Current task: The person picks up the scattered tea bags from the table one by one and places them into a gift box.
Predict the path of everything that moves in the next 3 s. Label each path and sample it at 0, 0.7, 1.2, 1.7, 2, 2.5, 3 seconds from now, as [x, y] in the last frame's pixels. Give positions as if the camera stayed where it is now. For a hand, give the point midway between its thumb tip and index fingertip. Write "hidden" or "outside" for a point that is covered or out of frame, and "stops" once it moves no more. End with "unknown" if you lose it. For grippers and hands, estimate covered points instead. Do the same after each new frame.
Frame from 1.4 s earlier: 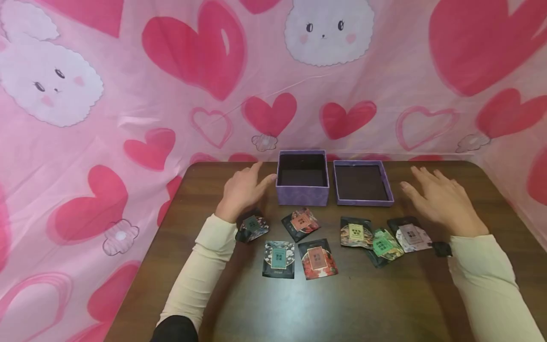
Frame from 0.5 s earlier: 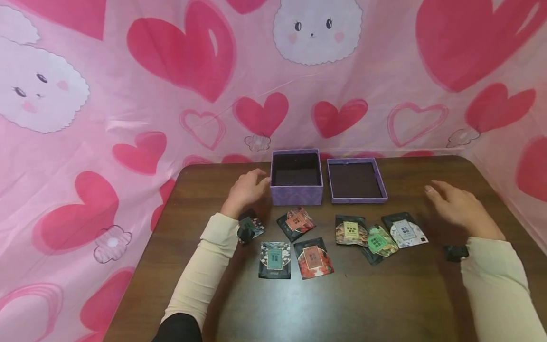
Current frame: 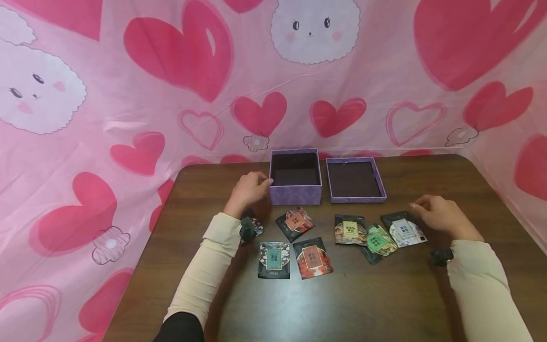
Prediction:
white tea bag: [403, 229] [405, 230] [409, 226] [407, 222] [410, 206] [396, 192] [365, 177]
right hand: [417, 208] [413, 221] [421, 212] [424, 209] [428, 193] [417, 179] [384, 167]

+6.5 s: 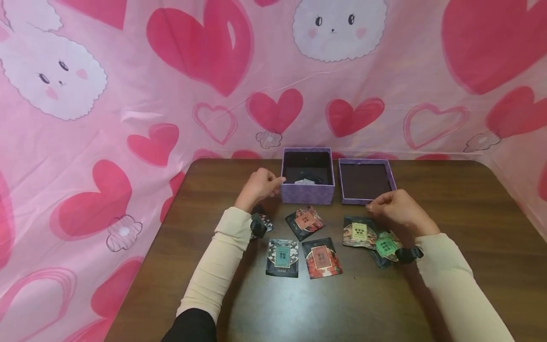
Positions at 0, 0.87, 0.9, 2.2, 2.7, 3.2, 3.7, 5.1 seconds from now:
yellow-label tea bag: [360, 232] [360, 232] [360, 232] [360, 231] [360, 230] [361, 224] [353, 211] [310, 162]
right hand: [372, 210] [373, 224] [373, 224] [372, 219] [374, 219] [375, 212] [367, 197] [324, 150]

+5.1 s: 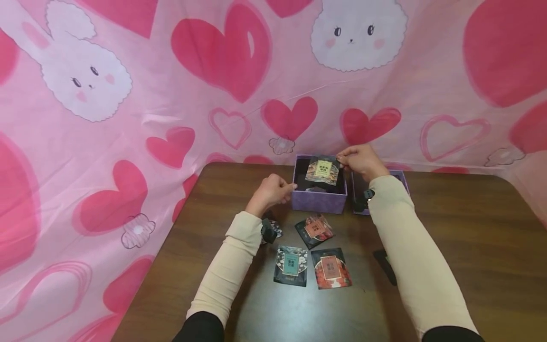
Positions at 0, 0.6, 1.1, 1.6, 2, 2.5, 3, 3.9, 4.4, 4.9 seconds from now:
yellow-label tea bag: [323, 170] [317, 188] stops
green-label tea bag: [385, 264] [385, 264] [385, 264] [385, 264] [385, 264] [385, 264] [385, 264] [405, 260] [400, 259] [395, 253]
right hand: [338, 158] [336, 158] [347, 165] [363, 183] [382, 200] [392, 224] [401, 242] [407, 247] [406, 245] [404, 239]

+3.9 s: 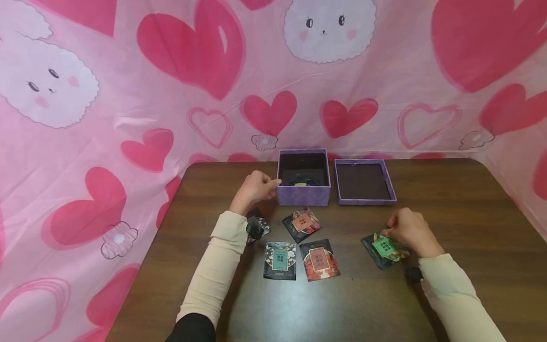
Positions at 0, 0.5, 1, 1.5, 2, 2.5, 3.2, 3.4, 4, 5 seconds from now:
green-label tea bag: [384, 248] [380, 247] [376, 242] [367, 229] [349, 206] [325, 186] [304, 160] [300, 179] stops
right hand: [390, 234] [389, 233] [386, 227] [380, 215] [366, 193] [341, 174] [319, 151] [319, 155] [323, 166] [337, 213]

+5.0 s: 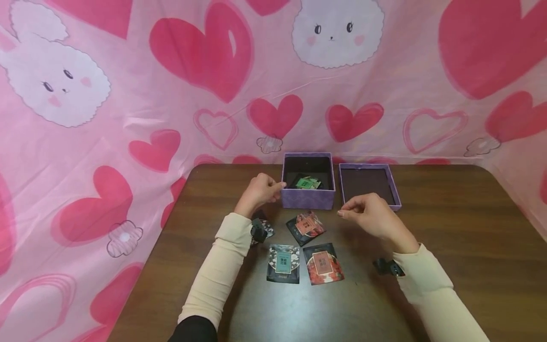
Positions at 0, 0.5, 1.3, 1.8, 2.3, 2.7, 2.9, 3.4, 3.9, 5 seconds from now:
red tea bag: [323, 263] [323, 263] [323, 264] [323, 264] [323, 264] [322, 261] [325, 262] [327, 256] [327, 237] [320, 189]
right hand: [342, 216] [335, 243] [329, 254] [330, 251] [334, 248] [335, 247] [336, 246] [339, 238] [337, 221] [334, 176]

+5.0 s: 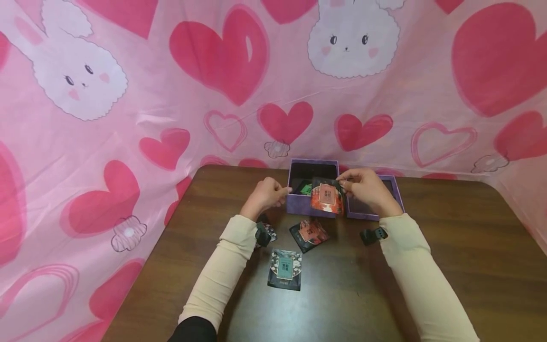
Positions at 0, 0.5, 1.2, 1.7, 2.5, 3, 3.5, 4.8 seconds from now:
red tea bag: [327, 196] [318, 173] [308, 189] stops
right hand: [341, 183] [338, 163] [337, 167] [335, 174] [329, 215] [329, 238] [332, 239] [330, 232]

